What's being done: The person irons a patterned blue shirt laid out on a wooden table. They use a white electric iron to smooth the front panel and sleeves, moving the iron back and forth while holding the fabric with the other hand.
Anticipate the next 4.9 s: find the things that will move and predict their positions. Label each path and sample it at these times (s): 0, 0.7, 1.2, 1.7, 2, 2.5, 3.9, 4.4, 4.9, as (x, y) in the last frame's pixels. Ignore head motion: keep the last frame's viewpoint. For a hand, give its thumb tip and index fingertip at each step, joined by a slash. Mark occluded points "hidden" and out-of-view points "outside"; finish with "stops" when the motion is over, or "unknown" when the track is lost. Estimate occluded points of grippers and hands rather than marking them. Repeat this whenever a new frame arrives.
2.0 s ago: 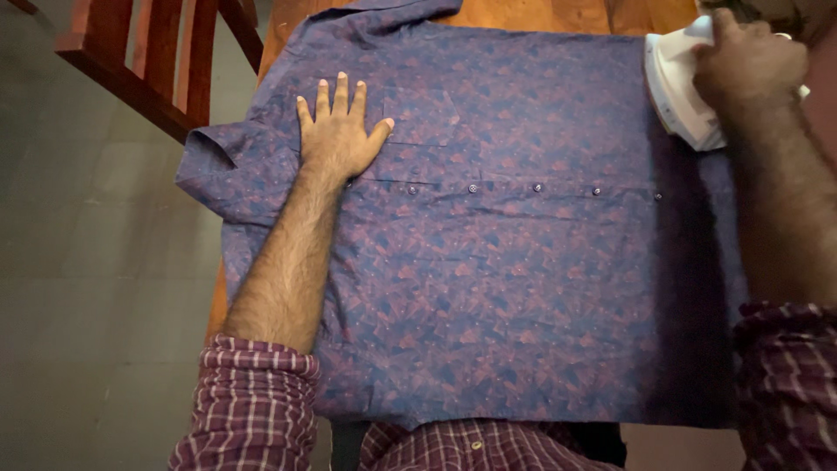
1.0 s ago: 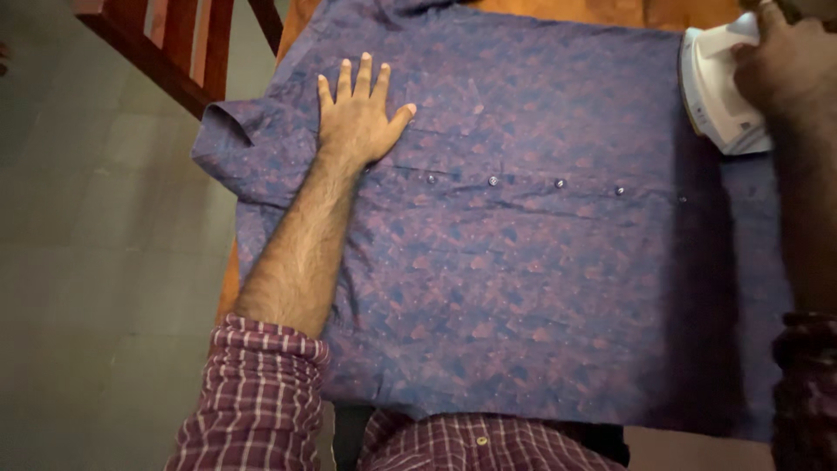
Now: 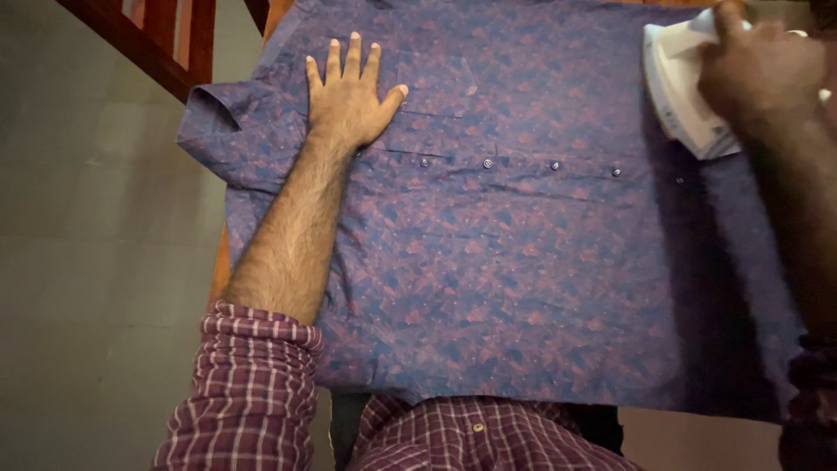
white and light blue electric iron: (694, 85) (718, 88) (639, 101) (704, 104) (730, 105) (617, 70) hidden hidden hidden
right hand: (703, 49)/(728, 15) (728, 48)/(740, 14) (642, 67)/(650, 12) (715, 73)/(732, 24) (744, 72)/(767, 31) (630, 47)/(628, 18) unknown

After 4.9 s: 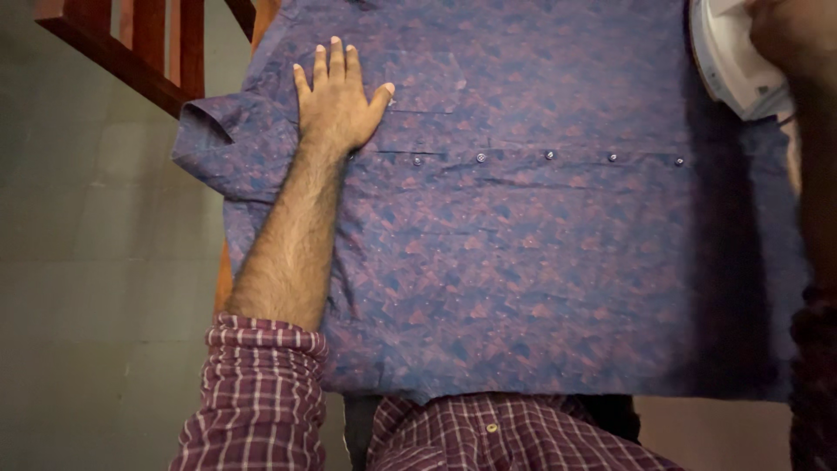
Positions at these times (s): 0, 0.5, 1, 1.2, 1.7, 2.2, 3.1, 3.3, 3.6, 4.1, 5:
white and light blue electric iron: hidden (623, 65) (650, 69) (688, 67) (735, 69) (803, 92) outside outside (624, 366) (485, 289) (582, 281)
left hand: (387, 87)/(345, 46) (386, 83)/(342, 40) (385, 84)/(342, 41) (385, 83)/(341, 41) (385, 83)/(341, 42) (384, 78)/(342, 35) (450, 168)/(422, 103) (447, 169)/(418, 106) (436, 155)/(419, 109) (415, 145)/(392, 99) (419, 159)/(382, 105)

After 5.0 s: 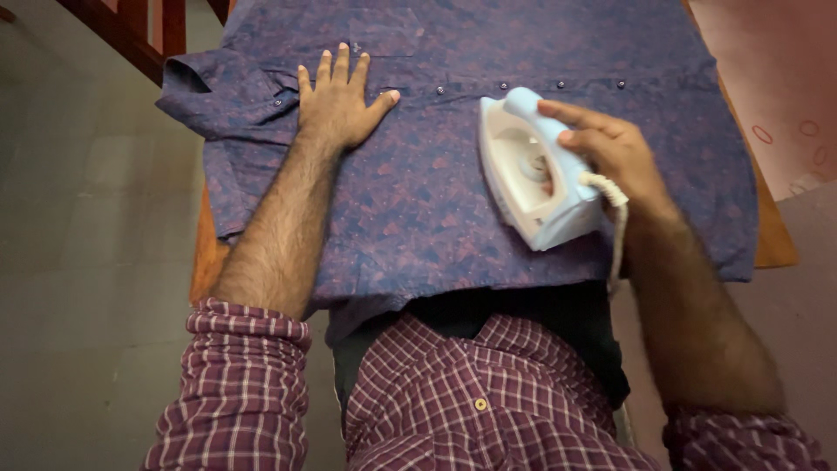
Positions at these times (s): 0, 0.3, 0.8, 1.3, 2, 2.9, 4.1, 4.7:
white and light blue electric iron: (539, 170) (621, 162) (717, 154) (640, 98) (500, 81) (487, 115) stops
right hand: (563, 141)/(544, 109) (666, 134)/(648, 114) (777, 126)/(758, 99) (689, 108)/(728, 32) (485, 174)/(565, 74) (494, 205)/(552, 108) (614, 70)/(652, 36) (498, 197)/(506, 157)

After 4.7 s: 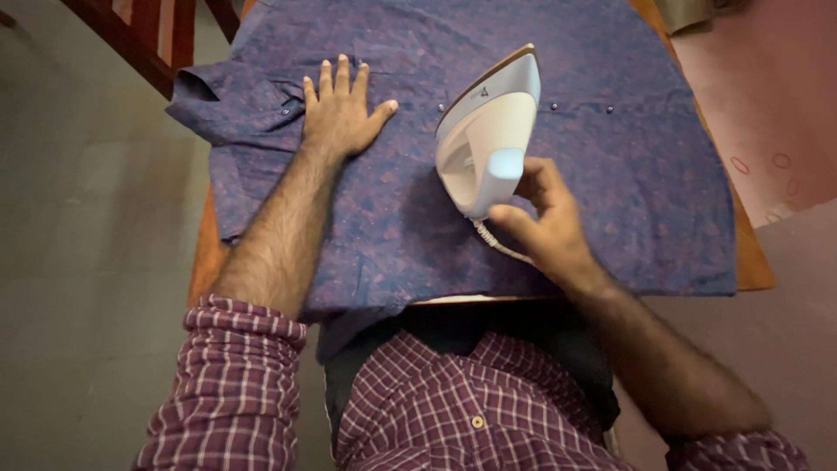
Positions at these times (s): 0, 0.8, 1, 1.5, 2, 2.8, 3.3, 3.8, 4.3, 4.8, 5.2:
white and light blue electric iron: (488, 136) (431, 203) (429, 195) (425, 194) (435, 194) (626, 176) (657, 159) (683, 169) (711, 180) (534, 181) (462, 217)
left hand: (394, 105)/(360, 63) (360, 88)/(365, 66) (362, 98)/(369, 78) (369, 105)/(384, 87) (373, 106)/(383, 87) (399, 123)/(374, 69) (404, 126)/(375, 76) (405, 125)/(375, 74) (405, 125)/(376, 72) (392, 112)/(374, 71) (370, 106)/(362, 77)
right hand: (500, 208)/(506, 171) (432, 164)/(424, 184) (424, 156)/(416, 175) (420, 159)/(431, 129) (429, 156)/(408, 148) (653, 145)/(638, 127) (687, 127)/(671, 109) (716, 137)/(703, 121) (755, 142)/(741, 131) (562, 166)/(548, 128) (464, 197)/(443, 165)

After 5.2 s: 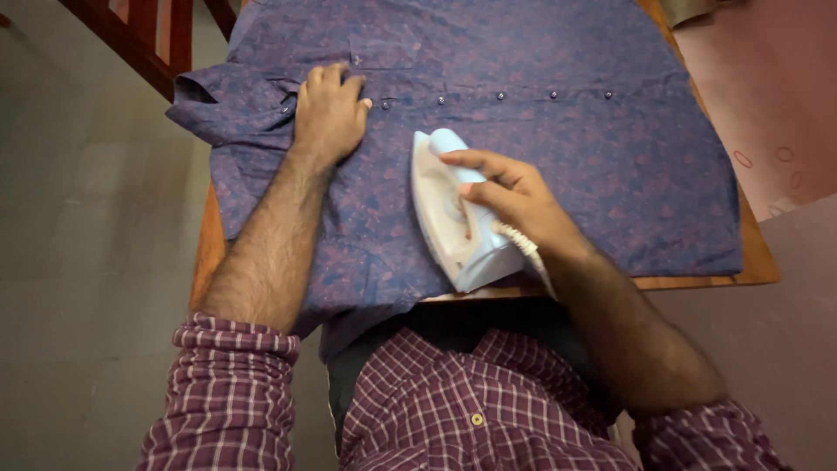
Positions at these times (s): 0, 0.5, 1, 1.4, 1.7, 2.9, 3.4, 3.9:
white and light blue electric iron: (464, 212) (623, 205) (719, 207) (669, 187) (526, 191) (671, 171) (713, 172) (482, 177)
left hand: (370, 102)/(362, 73) (384, 110)/(349, 65) (384, 110)/(350, 65) (383, 110)/(352, 69) (375, 105)/(355, 70) (370, 104)/(354, 70) (370, 103)/(357, 74) (352, 81)/(346, 81)
right hand: (466, 190)/(445, 158) (653, 185)/(639, 153) (766, 188)/(752, 165) (709, 163)/(694, 131) (554, 169)/(534, 135) (707, 144)/(694, 120) (763, 143)/(749, 118) (506, 158)/(482, 124)

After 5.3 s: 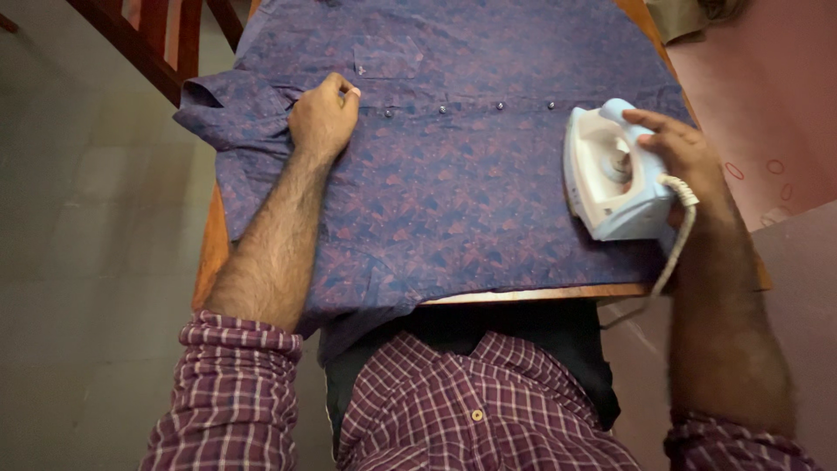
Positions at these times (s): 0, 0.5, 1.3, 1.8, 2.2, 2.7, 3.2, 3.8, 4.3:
white and light blue electric iron: (617, 170) (679, 173) (646, 163) (429, 214) (442, 208) (579, 183) (679, 181) (675, 185) (465, 213)
right hand: (642, 140)/(625, 117) (715, 141)/(701, 117) (685, 135)/(671, 108) (441, 188)/(417, 159) (444, 184)/(420, 157) (601, 155)/(582, 132) (720, 154)/(705, 137) (719, 159)/(703, 134) (473, 184)/(453, 155)

